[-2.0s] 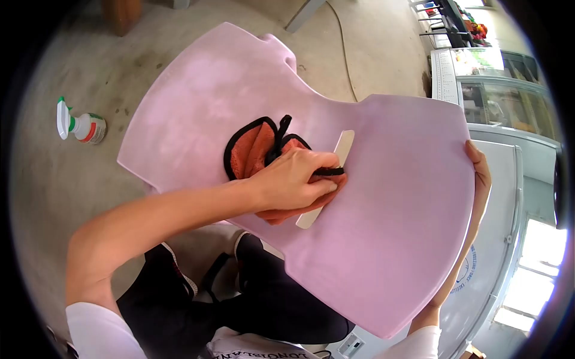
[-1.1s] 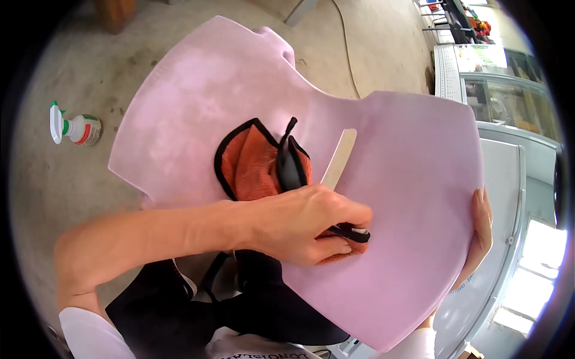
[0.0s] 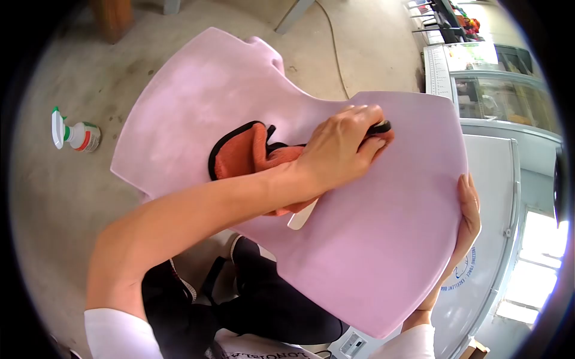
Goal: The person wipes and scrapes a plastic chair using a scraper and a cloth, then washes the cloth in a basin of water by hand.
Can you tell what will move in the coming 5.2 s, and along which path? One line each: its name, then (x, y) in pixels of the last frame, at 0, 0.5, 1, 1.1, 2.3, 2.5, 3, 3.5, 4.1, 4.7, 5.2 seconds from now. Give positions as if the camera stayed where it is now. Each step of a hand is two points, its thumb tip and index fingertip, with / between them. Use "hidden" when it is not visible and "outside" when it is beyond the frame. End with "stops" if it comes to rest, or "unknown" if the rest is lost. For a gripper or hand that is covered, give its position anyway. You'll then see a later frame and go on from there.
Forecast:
pink plastic chair: (310, 139) (317, 143) (318, 149) (318, 149) (330, 130) (326, 124) (326, 119) (347, 169) (347, 170) (354, 158) (352, 158)
orange and grey cloth: (261, 157) (267, 159) (269, 172) (271, 170) (293, 170) (281, 148) (272, 150) (274, 145) (274, 146) (297, 168) (296, 166)
left hand: (379, 155)/(378, 147) (381, 163)/(384, 157) (374, 209)/(377, 203) (386, 218)/(389, 211) (409, 210)/(407, 201) (408, 146)/(400, 140) (362, 120)/(355, 116) (365, 118)/(359, 118) (366, 118)/(356, 116) (376, 80)/(364, 82) (363, 83)/(364, 75)
right hand: (452, 188)/(458, 164) (468, 183)/(458, 158) (460, 186)/(457, 161) (459, 187)/(457, 162) (467, 155)/(449, 129) (464, 156)/(448, 130) (463, 159)/(450, 131) stops

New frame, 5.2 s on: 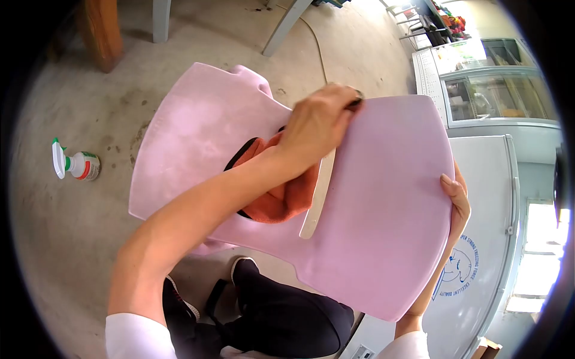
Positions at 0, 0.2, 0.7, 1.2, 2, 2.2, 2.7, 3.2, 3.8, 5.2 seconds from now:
pink plastic chair: (337, 184) (334, 180) (308, 167) (307, 168) (311, 181) (311, 183) (309, 188) (314, 180) (319, 194) (318, 193)
orange and grey cloth: (283, 196) (281, 196) (254, 180) (266, 200) (273, 210) (263, 209) (257, 207) (276, 220) (276, 222) (249, 216)
left hand: (343, 109)/(343, 100) (324, 133)/(327, 126) (327, 205)/(322, 199) (311, 279)/(317, 269) (338, 285)/(346, 278) (320, 282)/(326, 274) (288, 268)/(295, 261) (328, 301)/(330, 298) (317, 295)/(320, 293) (226, 265)/(227, 258)
right hand: (445, 177)/(435, 145) (446, 176)/(435, 145) (445, 176)/(435, 149) (446, 175)/(436, 151) (448, 176)/(437, 152) (448, 174)/(438, 149) (457, 172)/(436, 165) (448, 228)/(432, 200) (453, 228)/(440, 196) (459, 217)/(450, 193)

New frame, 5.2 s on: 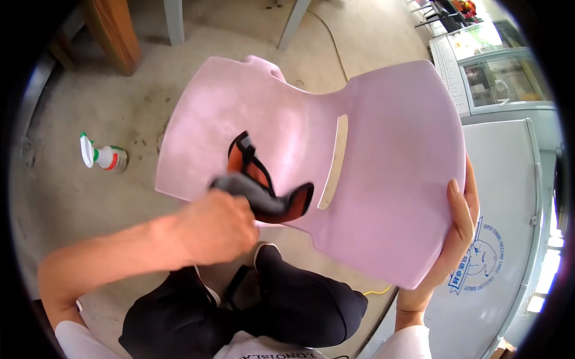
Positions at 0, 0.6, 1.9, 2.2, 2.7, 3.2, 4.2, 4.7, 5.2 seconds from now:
pink plastic chair: (319, 157) (349, 144) (329, 148) (329, 145) (320, 135) (329, 136) (349, 133) (396, 171) (413, 182)
orange and grey cloth: (261, 187) (233, 119) (260, 187) (266, 186) (284, 215) (310, 216) (333, 190) (322, 188) (322, 195)
left hand: (237, 233)/(239, 227) (318, 135)/(323, 130) (336, 224)/(338, 215) (363, 236)/(374, 226) (432, 257)/(430, 247) (428, 297)/(439, 282) (393, 257)/(384, 257) (329, 236)/(327, 238) (310, 223)/(320, 227)
right hand: (467, 177)/(453, 151) (468, 165)/(460, 141) (460, 166)/(457, 144) (460, 163)/(449, 140) (456, 167)/(446, 144) (459, 166)/(447, 144) (463, 179)/(455, 149) (464, 170)/(461, 134) (468, 169)/(462, 136)

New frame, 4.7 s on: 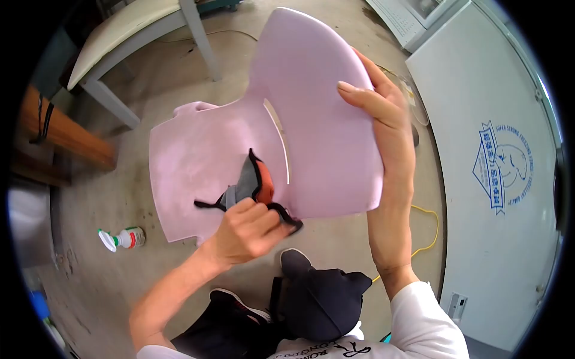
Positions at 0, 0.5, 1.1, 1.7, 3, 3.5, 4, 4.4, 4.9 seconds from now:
pink plastic chair: (268, 144) (276, 141) (274, 145) (268, 144) (250, 121) (253, 118) (253, 114) (250, 124) (254, 123)
orange and grey cloth: (252, 188) (266, 193) (331, 240) (294, 212) (216, 183) (235, 211) (247, 219) (267, 141) (263, 142)
left hand: (282, 226)/(277, 229) (269, 221)/(279, 221) (329, 248)/(343, 236) (311, 227)/(330, 219) (211, 140)/(201, 119) (260, 175)/(268, 167) (284, 170)/(285, 168) (257, 88)/(253, 88) (246, 86)/(240, 73)
right hand: (343, 86)/(338, 52) (348, 81)/(340, 52) (330, 206)/(318, 201) (343, 201)/(321, 192) (326, 141)/(331, 119) (325, 141)/(334, 126) (327, 146)/(330, 126) (340, 136)/(342, 124) (339, 135)/(350, 131)

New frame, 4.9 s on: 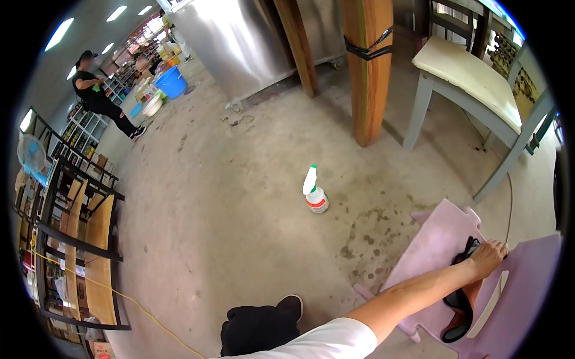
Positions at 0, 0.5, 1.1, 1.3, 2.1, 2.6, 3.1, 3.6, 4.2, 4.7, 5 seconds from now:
pink plastic chair: (483, 296) (479, 293) (480, 282) stops
orange and grey cloth: (462, 298) (458, 288) (448, 282) (441, 279) (411, 311) (401, 342) (427, 300) (431, 293) (454, 298) (501, 246) (429, 298)
left hand: (499, 258)/(505, 245) (483, 252)/(484, 247) (468, 240)/(469, 234) (459, 242)/(459, 236) (421, 287)/(429, 285) (439, 337)/(440, 337) (451, 323)/(457, 324) (457, 266)/(461, 268) (464, 233)/(460, 220) (491, 282)/(498, 244) (437, 338)/(451, 336)
right hand: (485, 354)/(487, 357) (479, 358)/(484, 358) (498, 348)/(506, 338) (507, 343)/(515, 332) (487, 335)/(496, 334) (475, 321)/(486, 320) (472, 321)/(478, 317) (468, 351)/(477, 344) (507, 303)/(499, 297) outside/(463, 350) outside

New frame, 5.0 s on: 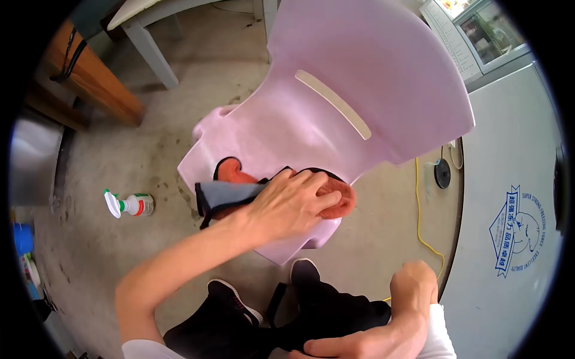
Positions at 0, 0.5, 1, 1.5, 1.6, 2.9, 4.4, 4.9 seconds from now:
orange and grey cloth: (261, 193) (238, 195) (211, 151) (190, 154) (191, 164) (189, 153) (196, 133) (201, 122)
left hand: (322, 213)/(336, 197) (292, 213)/(304, 206) (250, 129)/(258, 118) (214, 154)/(217, 139) (202, 174)/(203, 156) (191, 143)/(190, 128) (208, 109)/(201, 108) (204, 108)/(205, 105)
right hand: outside (285, 350)/(237, 335) (309, 188)/(307, 159) (270, 211)/(269, 173) (258, 216)/(258, 175) (248, 228)/(246, 185) stops

